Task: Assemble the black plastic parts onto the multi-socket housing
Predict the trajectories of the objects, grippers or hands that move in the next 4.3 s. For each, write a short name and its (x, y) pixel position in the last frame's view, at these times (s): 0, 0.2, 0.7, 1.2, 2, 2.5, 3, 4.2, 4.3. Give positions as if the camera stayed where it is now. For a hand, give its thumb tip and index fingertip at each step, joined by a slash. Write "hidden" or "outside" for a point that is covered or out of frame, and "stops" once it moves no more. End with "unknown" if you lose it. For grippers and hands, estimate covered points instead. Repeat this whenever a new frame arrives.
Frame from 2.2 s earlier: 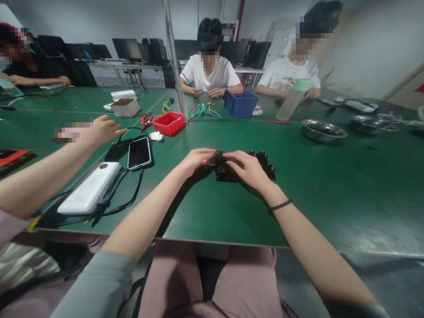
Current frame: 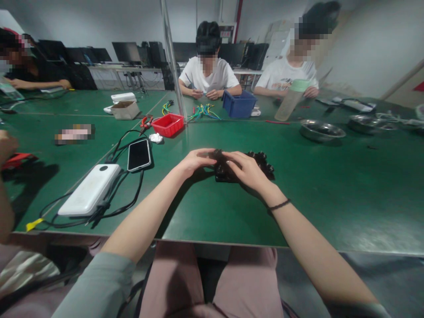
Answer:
small black plastic part: (217, 157) (217, 157) (217, 157) (218, 157) (217, 157) (218, 155) (216, 154) (204, 150) (204, 151)
left hand: (217, 164)/(217, 152) (217, 164)/(217, 151) (217, 164)/(217, 151) (217, 164)/(217, 150) (218, 163)/(216, 151) (218, 162)/(215, 150) (218, 161)/(214, 150) (207, 157)/(205, 148) (206, 158)/(205, 149)
right hand: (229, 161)/(219, 155) (229, 161)/(219, 155) (228, 162)/(219, 155) (228, 163)/(219, 155) (229, 162)/(220, 154) (230, 160)/(221, 154) (230, 160)/(222, 156) (237, 155)/(230, 153) (237, 155)/(230, 153)

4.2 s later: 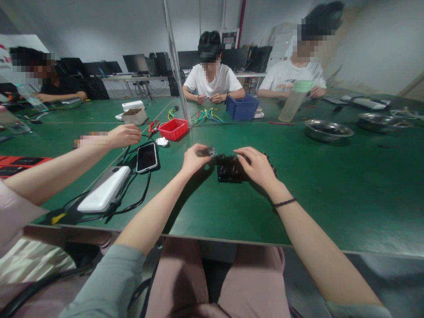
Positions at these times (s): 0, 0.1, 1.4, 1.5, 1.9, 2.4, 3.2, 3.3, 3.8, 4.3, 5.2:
right hand: (239, 156)/(232, 154) (239, 156)/(232, 154) (237, 158)/(231, 156) (237, 158)/(231, 156) (237, 157)/(231, 156) (237, 158)/(231, 157) (237, 157)/(231, 157) (238, 157)/(232, 156) (249, 152)/(244, 149) (263, 152)/(260, 148) (261, 154)/(256, 153)

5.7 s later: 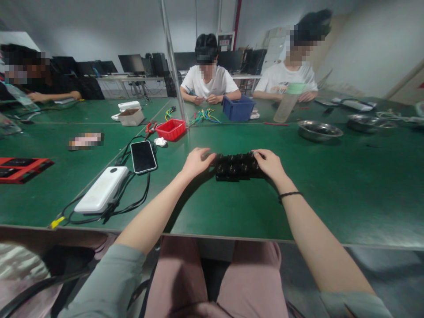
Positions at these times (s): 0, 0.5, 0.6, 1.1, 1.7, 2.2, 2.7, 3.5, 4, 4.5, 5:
left hand: (214, 155)/(210, 151) (225, 173)/(219, 154) (224, 176)/(220, 155) (222, 179)/(219, 155) (223, 178)/(219, 155) (223, 176)/(220, 155) (223, 176)/(219, 152) (223, 176)/(219, 153) (223, 176)/(219, 153) (222, 170)/(216, 151) (210, 158)/(212, 150)
right hand: (255, 154)/(250, 153) (255, 154)/(249, 154) (255, 153)/(249, 154) (255, 154)/(249, 154) (254, 154)/(249, 154) (253, 153)/(249, 154) (253, 152)/(250, 155) (253, 151)/(250, 155) (253, 151)/(250, 154) (253, 150)/(251, 154) (241, 155)/(239, 152)

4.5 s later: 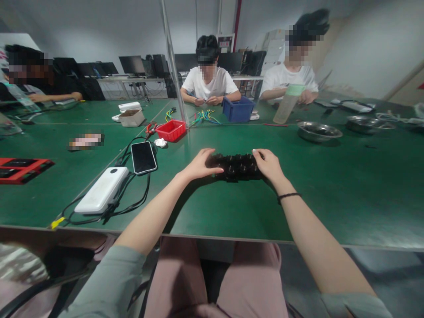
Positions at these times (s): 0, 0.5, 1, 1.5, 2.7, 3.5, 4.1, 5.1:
black multi-socket housing: (238, 167) (237, 167) (236, 167) (236, 167) (233, 168) (233, 168) (233, 168) (229, 164)
left hand: (222, 170)/(216, 151) (210, 159)/(212, 151) (210, 158)/(212, 153) (210, 157)/(211, 152) (212, 167)/(214, 162) (206, 160)/(213, 153) (205, 153)/(207, 144) (208, 164)/(210, 150)
right hand: (253, 150)/(251, 155) (241, 155)/(239, 153) (230, 174)/(228, 168) (230, 172)/(229, 169) (233, 165)/(233, 163) (233, 168)/(229, 164) (231, 179)/(230, 170) (235, 168)/(230, 152)

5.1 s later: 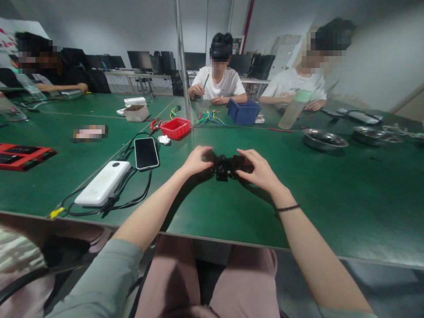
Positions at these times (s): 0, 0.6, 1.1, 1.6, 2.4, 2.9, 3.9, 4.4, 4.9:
black multi-socket housing: (232, 166) (231, 166) (232, 168) (232, 168) (231, 170) (233, 170) (235, 172) (249, 174) (249, 174)
left hand: (210, 164)/(213, 151) (210, 164)/(213, 152) (208, 164)/(214, 153) (216, 164)/(213, 156) (216, 159)/(213, 150) (221, 157)/(220, 154) (220, 163)/(222, 154) (212, 159)/(220, 157) (210, 159)/(221, 155)
right hand: (238, 170)/(233, 154) (240, 168)/(239, 155) (240, 167)/(238, 156) (241, 170)/(231, 161) (238, 170)/(227, 167) (240, 169)/(233, 169) (243, 172)/(236, 176) (223, 172)/(219, 166) (227, 168)/(223, 160)

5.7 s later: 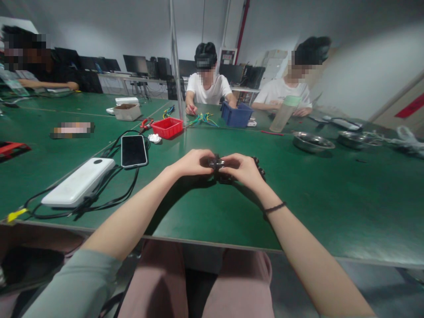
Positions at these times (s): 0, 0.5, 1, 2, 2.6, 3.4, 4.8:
black multi-socket housing: (240, 171) (232, 168) (233, 166) (235, 171) (235, 171) (242, 166) (243, 165)
left hand: (212, 170)/(215, 162) (211, 168)/(218, 158) (212, 170)/(220, 160) (223, 170)/(221, 152) (223, 170)/(224, 157) (228, 174)/(231, 162) (223, 162)/(228, 152)
right hand: (220, 170)/(220, 162) (234, 169)/(232, 164) (238, 162)/(237, 158) (225, 161)/(226, 154) (232, 168)/(229, 162) (242, 163)/(239, 156) (256, 176)/(252, 168)

